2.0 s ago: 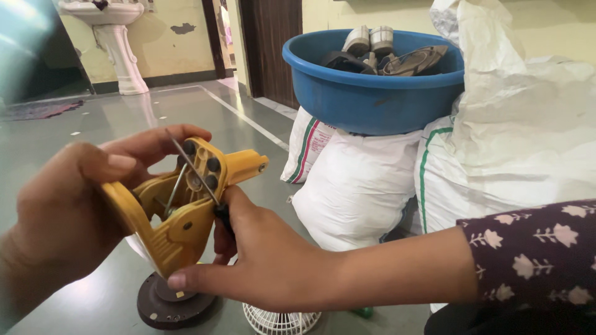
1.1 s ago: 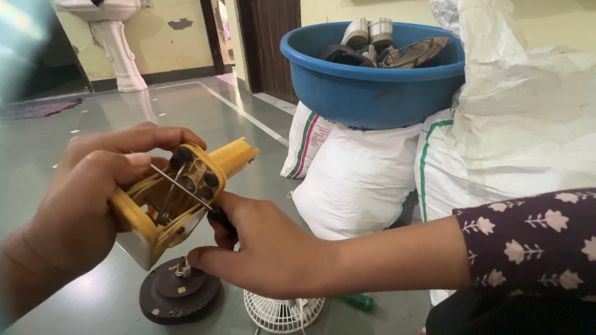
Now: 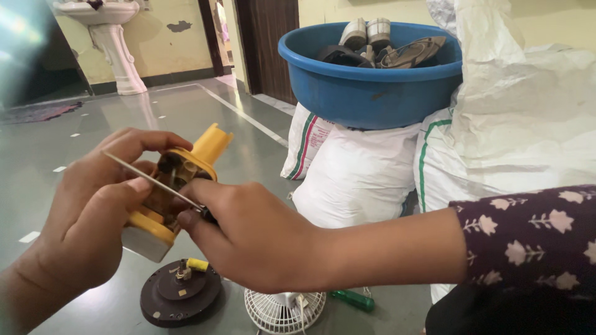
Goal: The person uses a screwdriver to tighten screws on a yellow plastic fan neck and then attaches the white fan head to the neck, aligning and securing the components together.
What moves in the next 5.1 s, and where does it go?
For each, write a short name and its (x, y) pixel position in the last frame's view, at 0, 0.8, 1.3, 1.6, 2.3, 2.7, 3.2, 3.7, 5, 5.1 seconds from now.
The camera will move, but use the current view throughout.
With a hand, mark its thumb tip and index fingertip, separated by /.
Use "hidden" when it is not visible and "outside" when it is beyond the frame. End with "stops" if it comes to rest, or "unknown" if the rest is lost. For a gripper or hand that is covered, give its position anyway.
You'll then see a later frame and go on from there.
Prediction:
yellow plastic clamp fan neck: (175, 191) (184, 191) (176, 198) (174, 203) (144, 225) (154, 230) (204, 240) (208, 250) (205, 234) (203, 232)
black-handled screwdriver: (194, 205) (186, 203) (196, 210) (195, 218) (210, 185) (200, 206) (240, 214) (257, 214) hidden hidden
left hand: (132, 188)/(180, 151) (147, 203)/(189, 164) (135, 195)/(178, 158) (133, 196)/(176, 163) (58, 139)/(134, 167) (43, 129)/(155, 172) (198, 198)/(202, 226) (202, 222)/(204, 235) (185, 198)/(199, 208) (187, 192)/(202, 205)
right hand: (190, 221)/(192, 216) (184, 226)/(196, 225) (178, 231)/(183, 237) (184, 235)/(175, 226) (194, 202)/(208, 202) (175, 218)/(192, 213) (208, 226)/(233, 237) (262, 221)/(235, 200) (241, 237)/(204, 206) (238, 233)/(206, 204)

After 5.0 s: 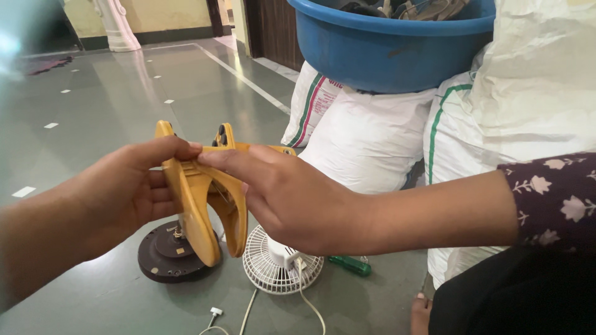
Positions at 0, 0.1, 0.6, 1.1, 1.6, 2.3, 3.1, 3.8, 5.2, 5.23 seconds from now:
yellow plastic clamp fan neck: (205, 186) (202, 183) (202, 179) (202, 179) (201, 181) (195, 164) (248, 192) (273, 213) (264, 212) (264, 212)
black-handled screwdriver: hidden hidden hidden hidden hidden (232, 175) (251, 148) (289, 156) (269, 164) (261, 163)
left hand: (182, 146)/(198, 160) (184, 139)/(201, 156) (184, 139)/(201, 151) (185, 137)/(202, 149) (182, 144)/(199, 155) (194, 176)/(168, 150) (235, 157)/(241, 168) (247, 207)/(224, 191) (239, 204)/(209, 200) (239, 202)/(209, 198)
right hand: (246, 190)/(204, 152) (243, 185)/(207, 149) (244, 174)/(207, 143) (248, 175)/(209, 145) (248, 173)/(210, 152) (241, 183)/(221, 170) (252, 157)/(250, 158) (269, 183)/(262, 174) (253, 179)/(250, 181) (253, 176)/(248, 177)

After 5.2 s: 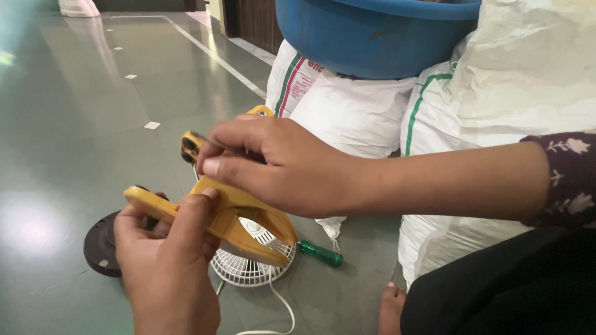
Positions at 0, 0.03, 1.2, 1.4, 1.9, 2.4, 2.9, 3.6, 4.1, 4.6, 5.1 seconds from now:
yellow plastic clamp fan neck: (228, 209) (228, 210) (221, 214) (223, 215) (225, 220) (227, 218) (222, 223) (215, 229) (209, 221) (177, 208) (171, 213)
black-handled screwdriver: (233, 152) (223, 150) hidden hidden hidden hidden hidden (316, 147) (323, 154) (236, 194) (241, 184)
left hand: (198, 200)/(162, 194) (197, 197)/(162, 192) (196, 196)/(164, 190) (201, 197)/(164, 189) (206, 203)/(168, 189) (210, 201)/(172, 190) (204, 205)/(169, 196) (206, 200)/(153, 199) (204, 192)/(135, 205) (189, 196)/(119, 209) (153, 204)/(112, 218)
right hand: (212, 169)/(208, 172) (211, 166)/(206, 167) (234, 192)/(232, 189) (231, 191)/(230, 189) (241, 193)/(237, 191) (240, 191)/(239, 187) (234, 197)/(229, 195) (203, 200)/(184, 164) (215, 205)/(213, 189) (233, 219)/(209, 197) (268, 195)/(255, 175)

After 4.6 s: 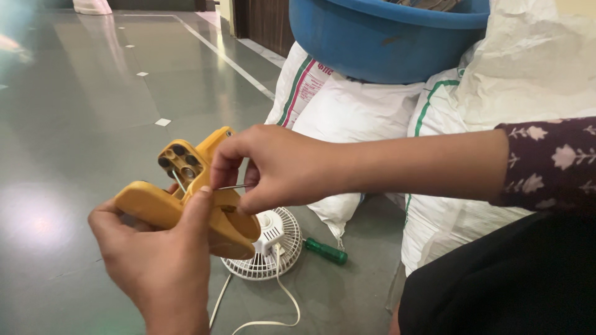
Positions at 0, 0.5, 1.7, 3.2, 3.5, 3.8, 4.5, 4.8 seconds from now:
yellow plastic clamp fan neck: (191, 197) (184, 203) (174, 188) (188, 208) (182, 194) (183, 205) (169, 199) (174, 204)
black-handled screwdriver: (247, 185) (252, 177) (254, 161) (244, 187) (270, 180) (254, 178) (249, 188) (256, 179)
left hand: (203, 187)/(137, 197) (169, 193)/(130, 205) (193, 202)/(104, 196) (198, 211)/(140, 206) (202, 209)/(132, 196) (185, 204)/(136, 200) (189, 205)/(118, 196) (193, 206)/(126, 199)
right hand: (244, 208)/(222, 188) (277, 187)/(265, 168) (266, 151)/(278, 165) (276, 187)/(262, 171) (268, 177)/(274, 192) (268, 193)/(265, 172) (259, 189)/(258, 197) (271, 194)/(265, 165)

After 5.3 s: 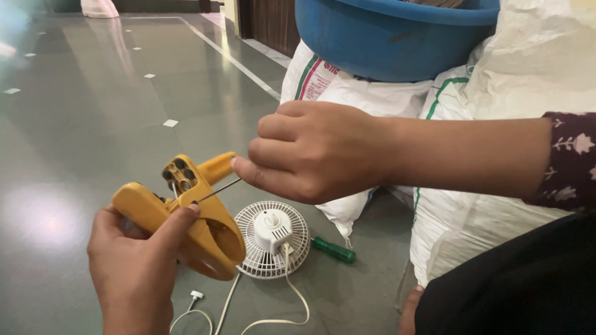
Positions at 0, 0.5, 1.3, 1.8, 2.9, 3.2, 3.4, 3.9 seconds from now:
yellow plastic clamp fan neck: (193, 216) (164, 197) (167, 204) (181, 219) (188, 216) (193, 210) (188, 201) (191, 207)
black-handled screwdriver: (237, 181) (246, 186) (234, 184) (235, 186) (222, 191) (226, 200) (232, 191) (240, 182)
left hand: (190, 206)/(146, 200) (184, 205)/(111, 195) (178, 210)/(113, 201) (181, 216)/(137, 207) (179, 204)/(142, 201) (204, 207)/(154, 197) (205, 208)/(144, 201) (190, 203)/(141, 202)
right hand: (265, 175)/(239, 161) (252, 187)/(251, 200) (243, 191)/(240, 182) (263, 184)/(240, 165) (260, 185)/(254, 171) (264, 192)/(283, 186) (246, 191)/(285, 190) (269, 192)/(273, 174)

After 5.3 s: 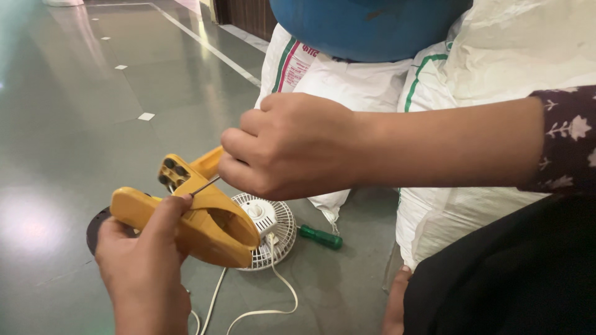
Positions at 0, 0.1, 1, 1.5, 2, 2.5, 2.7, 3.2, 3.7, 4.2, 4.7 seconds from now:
yellow plastic clamp fan neck: (191, 209) (186, 206) (182, 243) (266, 253) (287, 284) (286, 281) (282, 282) (273, 289) stops
black-handled screwdriver: (215, 180) (217, 177) (264, 170) (260, 199) (281, 233) (276, 231) (272, 232) (270, 241) (275, 238) (281, 240) (281, 239)
white fan head: (261, 227) (261, 227) (261, 227) (261, 227) (261, 227) (288, 211) (288, 213) (289, 215) (289, 216) (291, 215) (294, 214)
left hand: (178, 197)/(151, 205) (180, 193)/(140, 202) (140, 242)/(176, 220) (267, 247)/(289, 248) (253, 242)/(232, 243) (262, 232)/(246, 232) (258, 241)/(249, 256) (254, 241)/(251, 250) (253, 242)/(252, 251) (258, 242)/(258, 255) (266, 235)/(263, 250)
right hand: (251, 165)/(263, 155) (252, 162)/(270, 157) (269, 190)/(280, 169) (250, 206)/(261, 194) (278, 244)/(283, 255) (272, 234)/(263, 254) (271, 241)/(263, 260) (267, 243)/(256, 265) (270, 243)/(256, 260) stops

